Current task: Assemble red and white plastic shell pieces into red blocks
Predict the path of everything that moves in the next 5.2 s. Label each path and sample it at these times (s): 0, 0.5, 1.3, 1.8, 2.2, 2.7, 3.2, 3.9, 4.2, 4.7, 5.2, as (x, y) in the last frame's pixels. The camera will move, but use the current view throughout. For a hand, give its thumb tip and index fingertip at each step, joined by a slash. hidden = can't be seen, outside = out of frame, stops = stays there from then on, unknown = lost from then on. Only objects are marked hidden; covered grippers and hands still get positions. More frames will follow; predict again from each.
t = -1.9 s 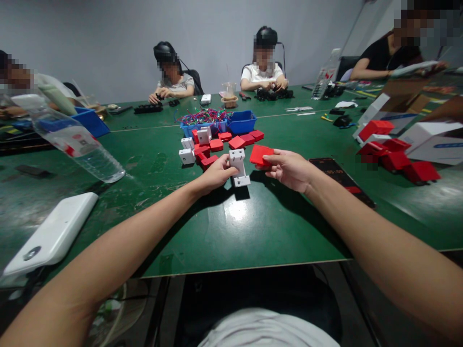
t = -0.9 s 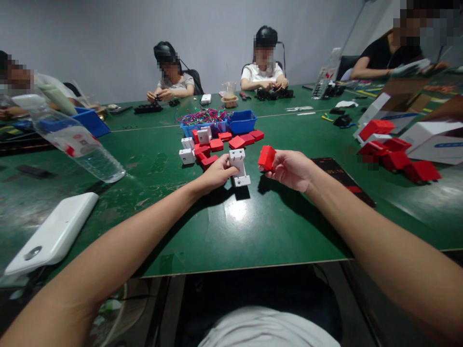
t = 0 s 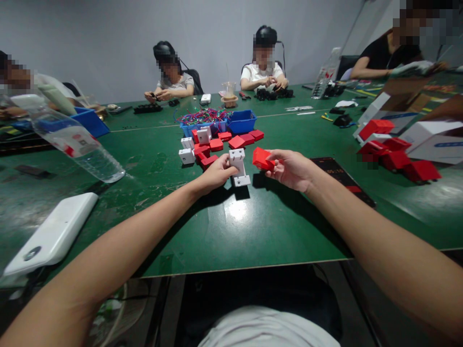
red plastic shell piece: (263, 159) (262, 159) (262, 154) (262, 155) (261, 155) (269, 154) (266, 154) (276, 159) (275, 160) (261, 157) (262, 155)
right hand: (265, 161)/(263, 154) (258, 161)/(260, 152) (260, 149)/(258, 151) (263, 145)/(259, 151) (264, 143)/(258, 151) (280, 132)/(261, 155) (273, 140)/(259, 151) (277, 139)/(265, 152) (278, 139)/(264, 152) (261, 156)/(262, 151) (258, 166)/(267, 156)

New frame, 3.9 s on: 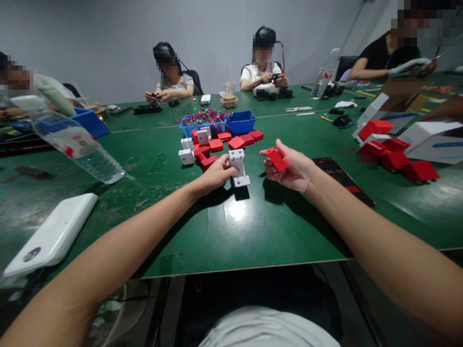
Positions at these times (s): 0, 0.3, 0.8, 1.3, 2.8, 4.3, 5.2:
red plastic shell piece: (276, 159) (274, 160) (260, 157) (262, 156) (260, 164) (259, 155) (259, 154)
right hand: (276, 140)/(265, 153) (277, 140)/(264, 152) (261, 156)/(261, 152) (258, 167)/(267, 156) (260, 172)/(263, 158) (258, 161)/(260, 152) (254, 164)/(258, 149)

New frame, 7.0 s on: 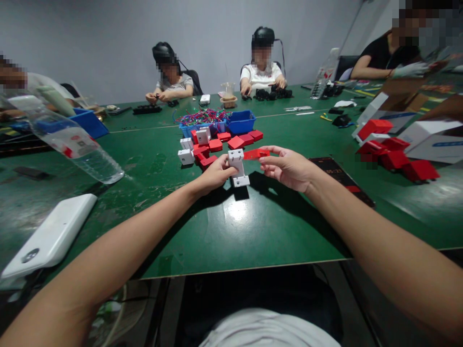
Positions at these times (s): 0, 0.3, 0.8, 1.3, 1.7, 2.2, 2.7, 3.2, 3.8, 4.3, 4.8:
red plastic shell piece: (256, 154) (256, 150) (255, 155) (258, 155) (265, 155) (271, 154) (264, 152) (260, 159) stops
right hand: (258, 162)/(262, 149) (260, 160)/(261, 149) (256, 161)/(256, 159) (257, 157)/(256, 156) (263, 147)/(261, 154) (268, 143)/(265, 153) (265, 147)/(260, 149) (258, 170)/(254, 153) (255, 168)/(249, 156) (250, 163)/(251, 158) (251, 166)/(251, 161)

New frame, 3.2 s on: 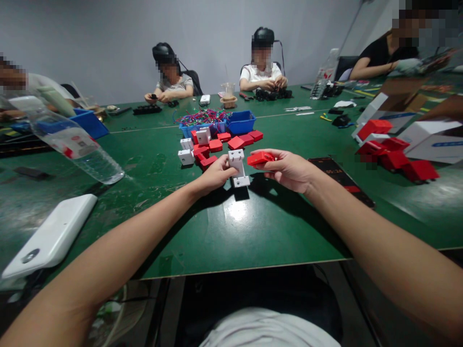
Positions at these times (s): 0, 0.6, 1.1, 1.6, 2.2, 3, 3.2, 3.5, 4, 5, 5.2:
right hand: (258, 170)/(254, 154) (255, 168)/(249, 156) (250, 163)/(251, 158) (251, 166)/(251, 161) (253, 171)/(248, 161) (252, 167)/(256, 160) (256, 168)/(268, 159) (251, 166)/(260, 156) (251, 156)/(255, 157) (252, 170)/(256, 157) (252, 159)/(254, 155)

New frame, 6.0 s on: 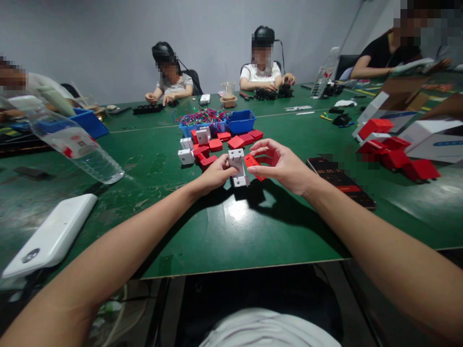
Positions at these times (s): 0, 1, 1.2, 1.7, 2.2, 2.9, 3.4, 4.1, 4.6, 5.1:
red plastic shell piece: (254, 167) (244, 164) (245, 162) (244, 162) stops
left hand: (240, 172)/(240, 160) (242, 171)/(241, 158) (240, 172)/(241, 158) (240, 172)/(241, 158) (241, 171)/(242, 158) (240, 171)/(241, 159) (239, 170)/(241, 159) (246, 160)/(244, 162) (244, 160)/(240, 164) (237, 152)/(240, 162)
right hand: (248, 171)/(254, 152) (245, 178)/(239, 152) (246, 174)/(241, 149) (245, 174)/(241, 151) (244, 179)/(240, 154) (245, 178)/(242, 157) (247, 177)/(242, 156) (246, 177)/(240, 154) stops

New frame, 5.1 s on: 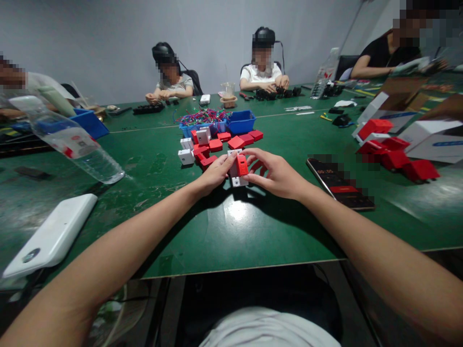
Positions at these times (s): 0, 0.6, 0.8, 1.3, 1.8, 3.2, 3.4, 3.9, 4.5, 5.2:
white plastic shell piece: (235, 169) (236, 169) (235, 169) (234, 170) hidden (240, 167) (241, 167) (243, 163) (245, 170) (242, 173)
red plastic shell piece: (242, 165) (242, 164) (243, 163) (239, 164) hidden (249, 161) (250, 161) (254, 162) (253, 167) (246, 162)
right hand: (245, 177)/(238, 157) (244, 175)/(237, 155) (245, 173)/(237, 153) (245, 174)/(234, 152) (243, 180)/(237, 149) (246, 165)/(241, 162) (247, 164)/(246, 167) (246, 169)/(247, 160) (242, 196)/(239, 157) (259, 184)/(244, 175)

